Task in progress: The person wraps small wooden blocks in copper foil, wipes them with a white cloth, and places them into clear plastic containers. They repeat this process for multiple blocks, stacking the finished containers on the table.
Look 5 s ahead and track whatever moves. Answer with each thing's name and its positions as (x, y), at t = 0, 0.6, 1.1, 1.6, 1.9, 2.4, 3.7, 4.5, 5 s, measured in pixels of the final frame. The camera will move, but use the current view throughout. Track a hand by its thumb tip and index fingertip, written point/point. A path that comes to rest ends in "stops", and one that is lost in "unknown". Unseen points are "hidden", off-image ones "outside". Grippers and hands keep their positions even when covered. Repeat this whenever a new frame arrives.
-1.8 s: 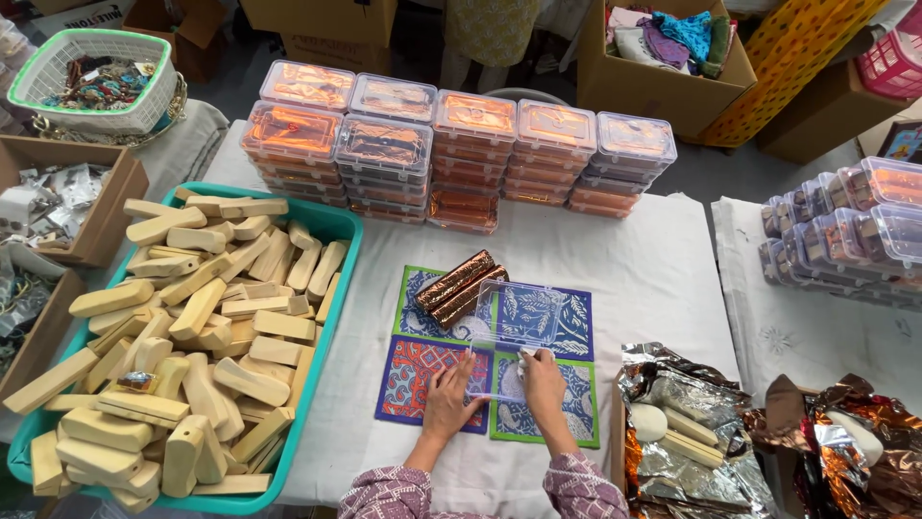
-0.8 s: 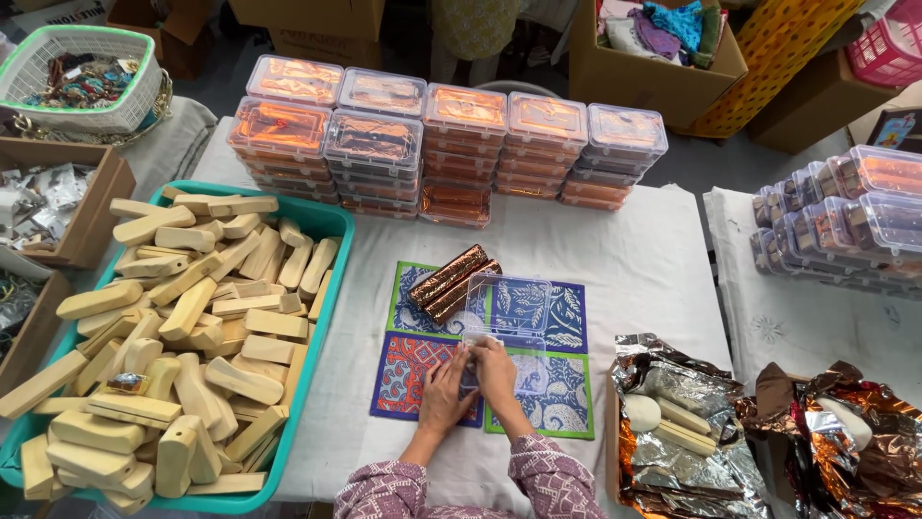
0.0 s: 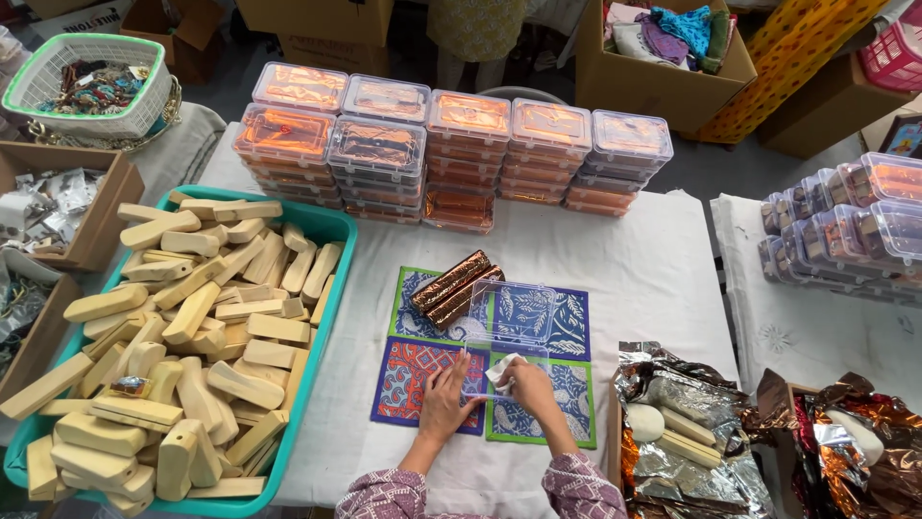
white cloth: (501, 369) (477, 355) (518, 360) (497, 364) (475, 352) (511, 366) (350, 354) stops
copper foil-wrapped block: (465, 296) (465, 296) (465, 296) (465, 296) (465, 296) (465, 296) (471, 294) (443, 289) (508, 345)
left hand: (487, 401)/(465, 353) (483, 400)/(464, 353) (486, 400)/(465, 353) (486, 400)/(466, 353) (481, 400)/(465, 353) (486, 401)/(465, 354) (464, 320)/(460, 298) (446, 306)/(428, 294) (505, 363)/(497, 343)
right hand: (510, 387)/(501, 385) (486, 362)/(476, 350) (523, 370)/(519, 354) (497, 385)/(488, 376) (479, 365)/(470, 355) (511, 371)/(505, 358) (501, 370)/(498, 361) (503, 369)/(527, 344) (532, 358)/(511, 352)

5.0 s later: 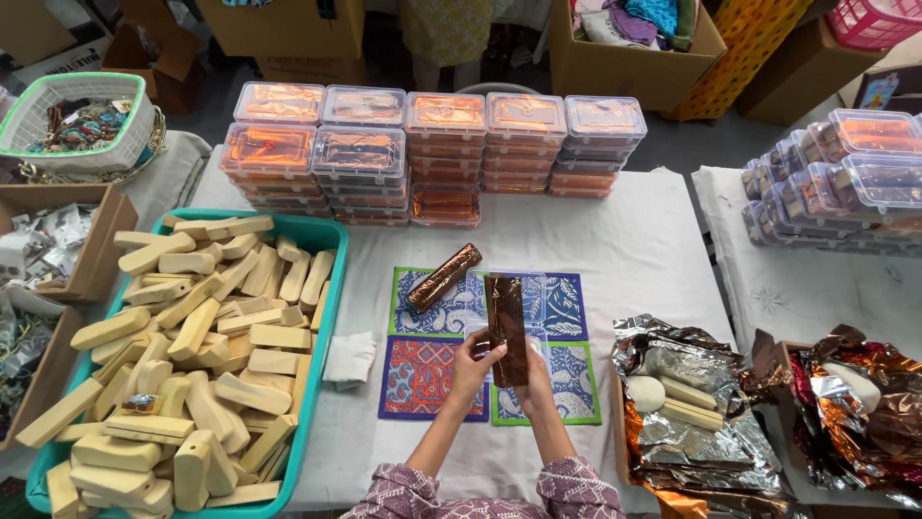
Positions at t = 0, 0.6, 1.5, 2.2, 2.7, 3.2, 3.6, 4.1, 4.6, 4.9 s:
copper foil-wrapped block: (506, 330) (496, 330) (505, 344) (504, 359) (519, 364) (516, 364) (518, 366) (514, 367) (502, 367) (501, 367)
left hand: (504, 348)/(495, 330) (503, 348)/(494, 331) (482, 364)/(460, 326) (485, 358)/(477, 349) (507, 370)/(505, 359) (504, 371)/(506, 362) (498, 369)/(507, 363) (498, 370)/(509, 353) (474, 320)/(473, 315) (452, 289)/(438, 258)
right hand: (530, 341)/(510, 337) (512, 349)/(507, 335) (532, 348)/(527, 340) (530, 359)/(527, 351) (538, 360)/(535, 334) (549, 366)/(539, 341) (553, 365)/(537, 340) (532, 365)/(528, 342) (521, 371)/(516, 354) (521, 370)/(516, 353)

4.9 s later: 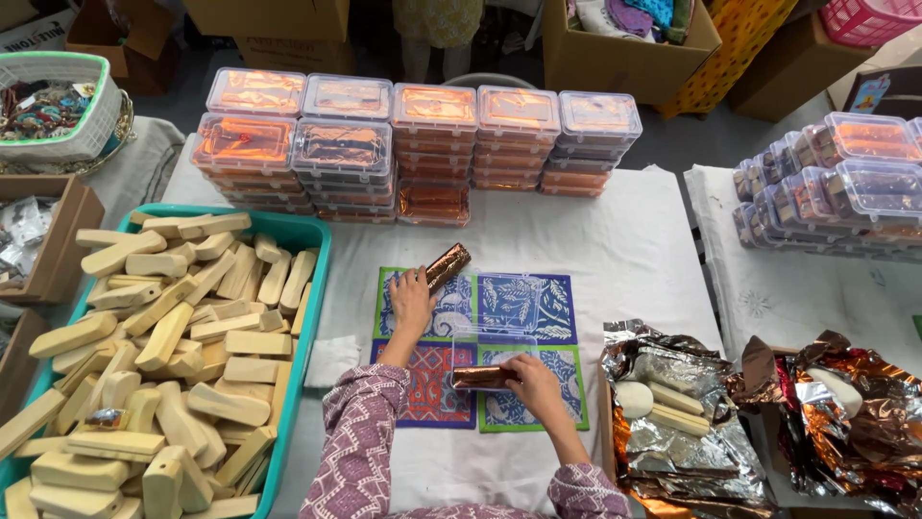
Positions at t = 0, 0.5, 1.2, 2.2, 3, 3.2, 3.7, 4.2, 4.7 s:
copper foil-wrapped block: (434, 275) (427, 271) (488, 340) (497, 363) (502, 351) stops
left hand: (435, 296)/(421, 264) (433, 286)/(418, 283) (490, 362)/(485, 342) (473, 368)/(472, 348) (485, 360)/(490, 341) stops
right hand: (506, 382)/(501, 364) (507, 365)/(506, 352) (498, 356)/(498, 346) (508, 353)/(509, 349) (514, 332)/(515, 330) (523, 344)/(521, 337) (533, 355)/(528, 336) (533, 348)/(527, 323) (534, 362)/(528, 340)

